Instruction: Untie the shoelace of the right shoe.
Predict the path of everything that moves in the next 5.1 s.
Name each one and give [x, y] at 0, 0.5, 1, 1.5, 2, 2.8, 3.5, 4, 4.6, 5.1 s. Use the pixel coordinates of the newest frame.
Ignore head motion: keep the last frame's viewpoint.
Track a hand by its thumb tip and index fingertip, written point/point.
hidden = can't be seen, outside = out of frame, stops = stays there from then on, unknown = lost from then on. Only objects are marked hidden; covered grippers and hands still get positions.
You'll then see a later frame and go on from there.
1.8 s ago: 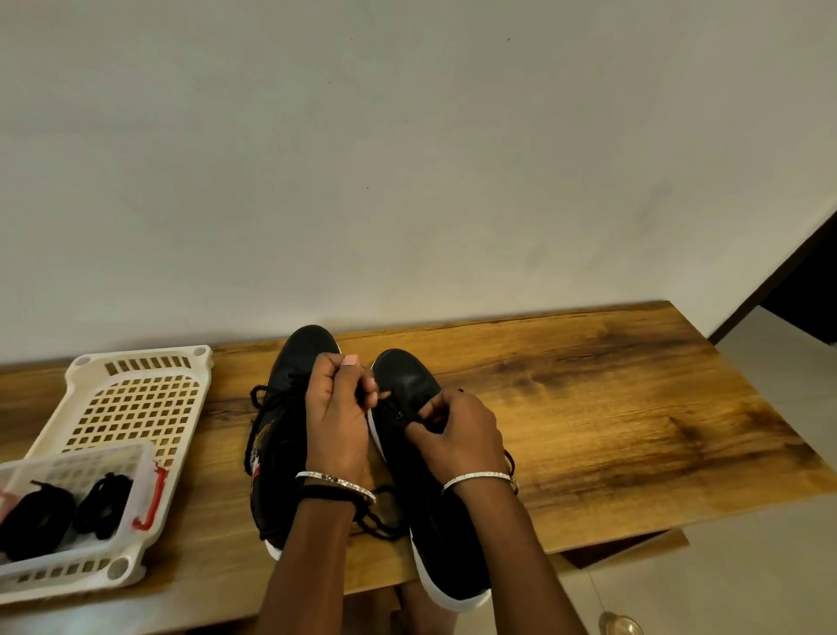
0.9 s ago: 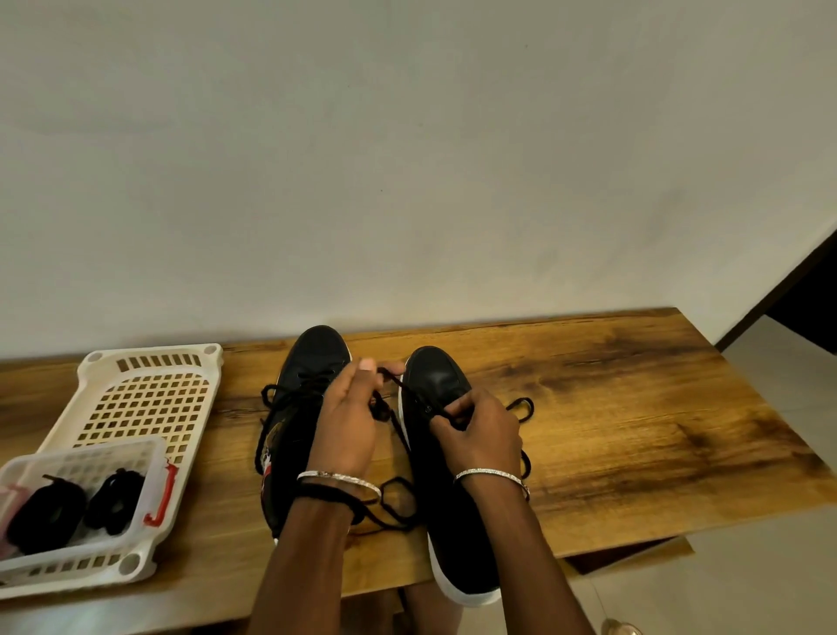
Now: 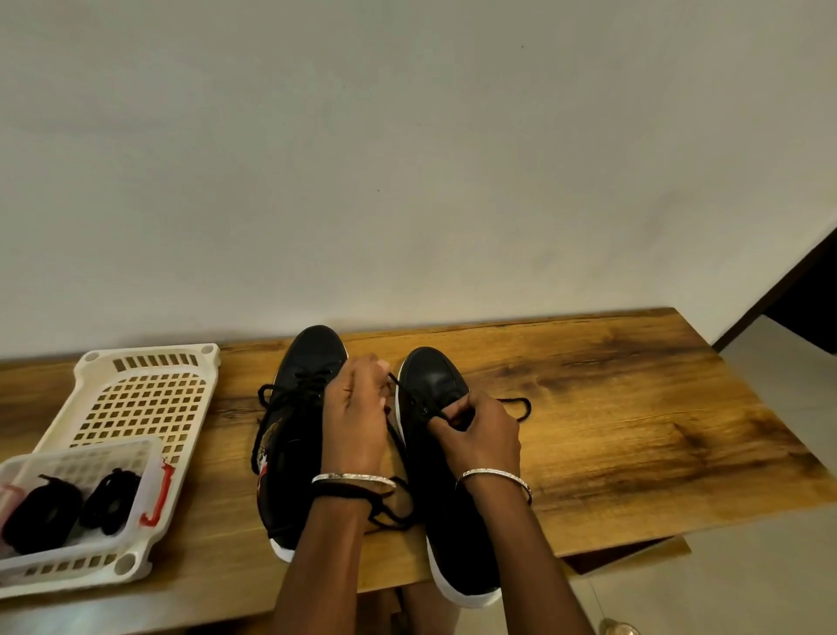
black sneaker with white sole: [445, 478] [446, 478] [446, 478] [442, 479] [439, 478] [442, 478] [442, 479] [441, 479] [441, 478] [465, 472]
black shoelace: [394, 408] [417, 413] [387, 412] [397, 399] [409, 412] [410, 418] [378, 417] [411, 417] [371, 434] [364, 400]
left hand: [378, 361]/[384, 388] [410, 409]/[411, 370] [366, 359]/[371, 390] [407, 377]/[391, 405] [399, 399]/[386, 398] [417, 404]/[402, 415] [334, 349]/[352, 375] [408, 393]/[403, 418] [354, 349]/[354, 380] [347, 321]/[341, 347]
right hand: [433, 421]/[444, 417] [430, 419]/[442, 416] [432, 421]/[443, 417] [428, 422]/[440, 419] [425, 422]/[436, 419] [427, 418]/[442, 417] [429, 422]/[441, 420] [426, 421]/[438, 419] [427, 422]/[441, 419] [372, 421]/[361, 400]

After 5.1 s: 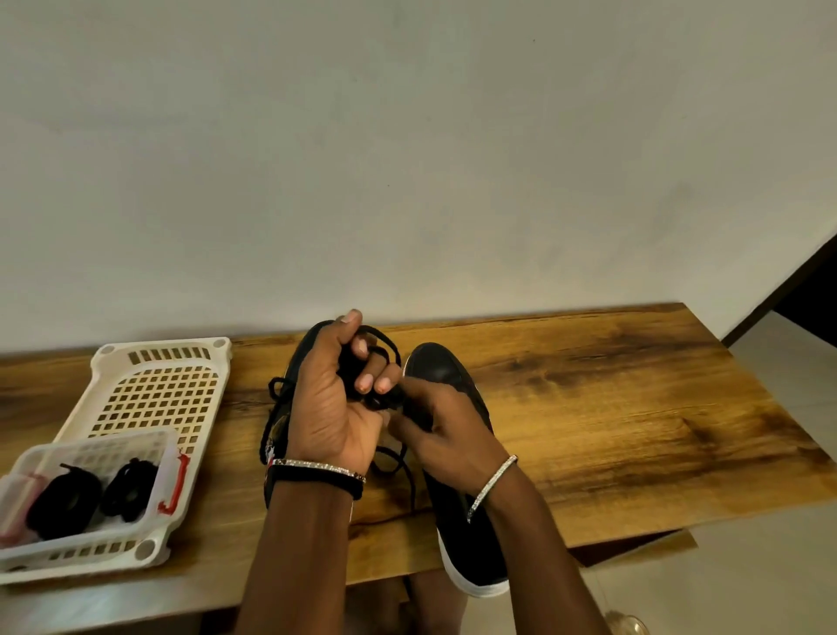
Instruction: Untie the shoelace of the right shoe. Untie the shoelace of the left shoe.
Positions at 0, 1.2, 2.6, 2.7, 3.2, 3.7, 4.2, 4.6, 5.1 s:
black sneaker with white sole: [456, 491] [456, 491] [456, 491] [456, 491] [497, 442] [540, 426] stops
black sneaker with white sole: [288, 419] [288, 419] [288, 419] [288, 419] [288, 419] [288, 419] [314, 434] [345, 441] [399, 452]
black shoelace: [377, 393] [688, 375] [713, 417] stops
black shoelace: [279, 394] [279, 394] [279, 394] [279, 394] [279, 394] [279, 394] [279, 394] [279, 394] [383, 407]
left hand: [360, 315]/[355, 340] [683, 344]/[701, 341] [525, 424]/[545, 421] [466, 449]/[473, 436] [483, 460]/[472, 432] [489, 418]/[496, 400] [283, 426]/[261, 405] [325, 445]/[315, 429] [376, 427]/[367, 428]
right hand: [384, 413]/[372, 393] [798, 295]/[822, 308] [597, 448]/[587, 441] [533, 458]/[535, 436] [543, 472]/[529, 429] [567, 420]/[585, 393] [336, 437]/[348, 413] [373, 460]/[376, 412] [416, 431]/[440, 399]

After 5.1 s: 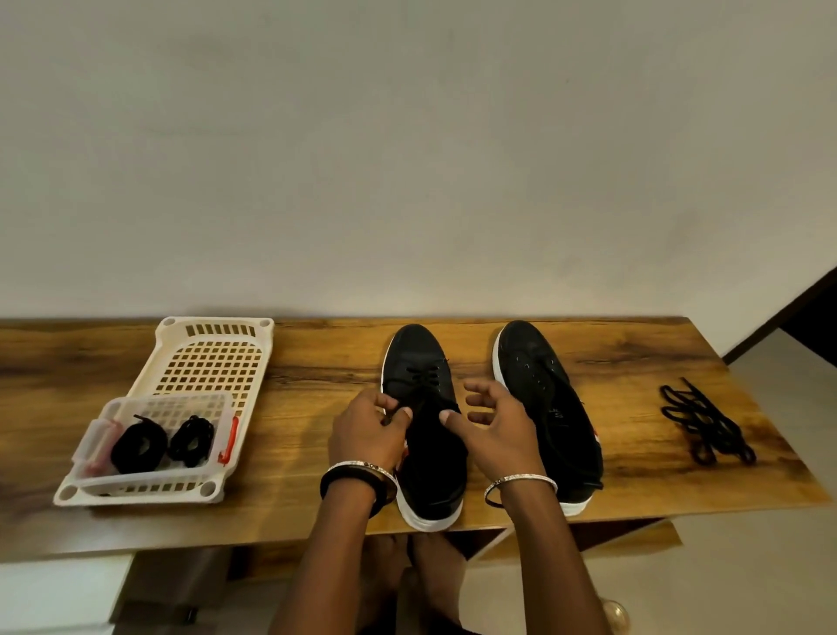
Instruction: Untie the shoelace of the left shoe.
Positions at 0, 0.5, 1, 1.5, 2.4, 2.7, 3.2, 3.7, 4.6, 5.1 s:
black shoelace: [418, 385] [423, 379] [433, 382] [473, 398] [436, 388] [424, 393] [426, 384] stops
left hand: [406, 405]/[397, 405] [384, 352]/[402, 375] [450, 413]/[403, 361] [427, 407]/[379, 365] [413, 386]/[417, 382] [361, 377]/[379, 385] [405, 378]/[405, 371] [417, 390]/[418, 382] [419, 390]/[420, 383] [409, 396]/[408, 391]
right hand: [440, 410]/[461, 385] [449, 396]/[450, 401] [457, 382]/[452, 384] [546, 366]/[543, 366] [461, 380]/[450, 408] [467, 383]/[457, 405] [439, 393]/[433, 384] [434, 391]/[434, 387] [429, 400]/[424, 385] [446, 391]/[454, 379]

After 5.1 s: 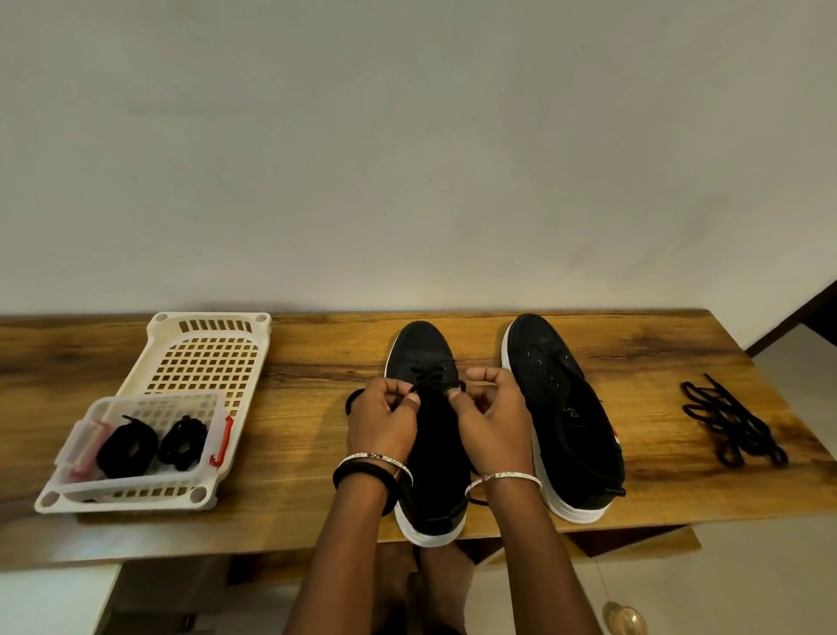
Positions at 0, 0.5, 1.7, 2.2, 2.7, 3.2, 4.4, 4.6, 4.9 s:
black shoelace: [432, 384] [423, 383] [451, 386] [449, 391] [445, 392] [424, 386] [415, 385] [441, 385] [435, 380]
left hand: [413, 394]/[412, 390] [356, 365]/[355, 378] [432, 394]/[431, 377] [430, 404]/[426, 378] [436, 389]/[432, 379] [402, 393]/[396, 381] [388, 380]/[377, 350] [440, 401]/[440, 386] [426, 375]/[426, 376]
right hand: [453, 390]/[462, 376] [470, 387]/[464, 383] [465, 389]/[488, 382] [445, 410]/[490, 361] [448, 409]/[472, 401] [450, 408]/[457, 410] stops

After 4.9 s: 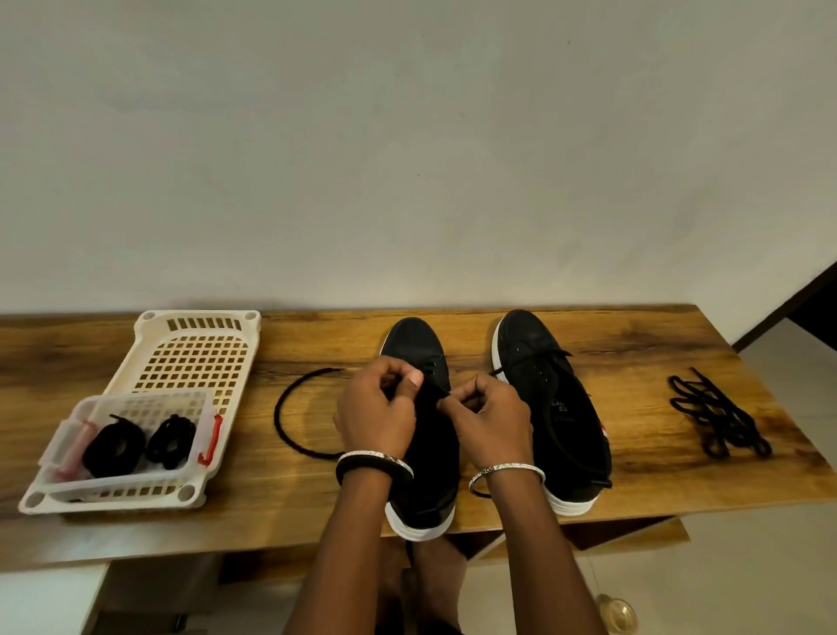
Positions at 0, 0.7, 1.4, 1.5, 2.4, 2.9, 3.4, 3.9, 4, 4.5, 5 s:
black shoelace: [424, 376] [428, 379] [432, 379] [432, 380] [413, 379] [410, 388] [425, 383] [409, 384] [408, 384] [435, 380] [413, 377]
left hand: [415, 370]/[414, 371] [432, 383]/[425, 385] [428, 394]/[429, 381] [429, 390]/[428, 381] [413, 401]/[400, 396] [406, 403]/[395, 410] stops
right hand: [442, 400]/[449, 405] [439, 397]/[448, 404] [441, 401]/[448, 405] [441, 400]/[448, 404] [421, 389]/[423, 376] [411, 394]/[416, 383] [447, 383]/[463, 362] [412, 389]/[415, 382] [411, 398]/[413, 382] [468, 383]/[475, 383] [411, 395]/[412, 386]

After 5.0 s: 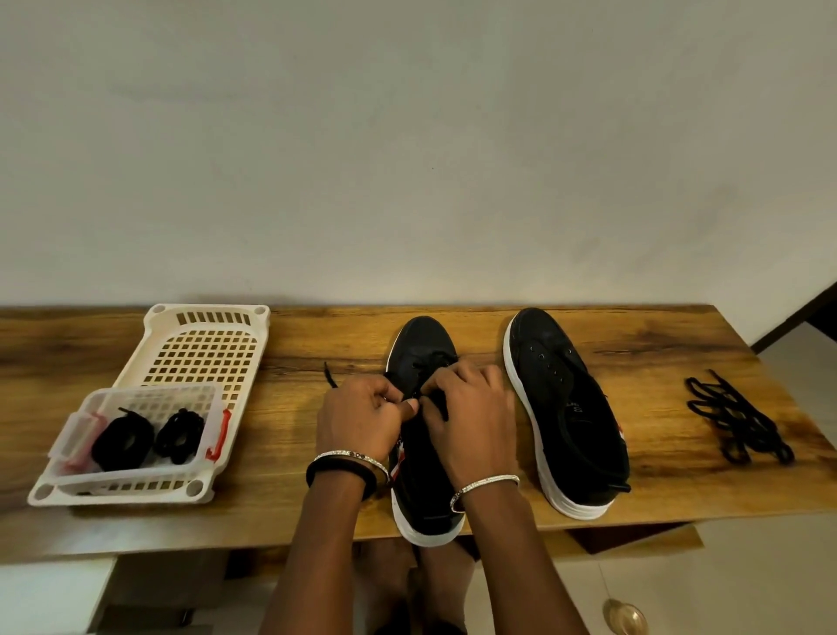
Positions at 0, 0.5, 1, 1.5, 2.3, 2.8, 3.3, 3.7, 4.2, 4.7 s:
black shoelace: [425, 374] [447, 380] [429, 379] [426, 378] [436, 376] [441, 377] [420, 377] [436, 376] [408, 378] [431, 374]
left hand: [416, 401]/[406, 407] [419, 400]/[406, 405] [416, 400]/[404, 404] [416, 401]/[404, 404] [418, 401]/[407, 404] [432, 381]/[434, 365] [402, 382]/[395, 376] [438, 389]/[437, 374] [377, 377]/[361, 369] [417, 361]/[420, 368]
right hand: [423, 393]/[424, 384] [478, 383]/[504, 364] [435, 380]/[429, 373] [431, 386]/[430, 372] [435, 391]/[450, 377] [448, 386]/[443, 395] [455, 388]/[457, 393] stops

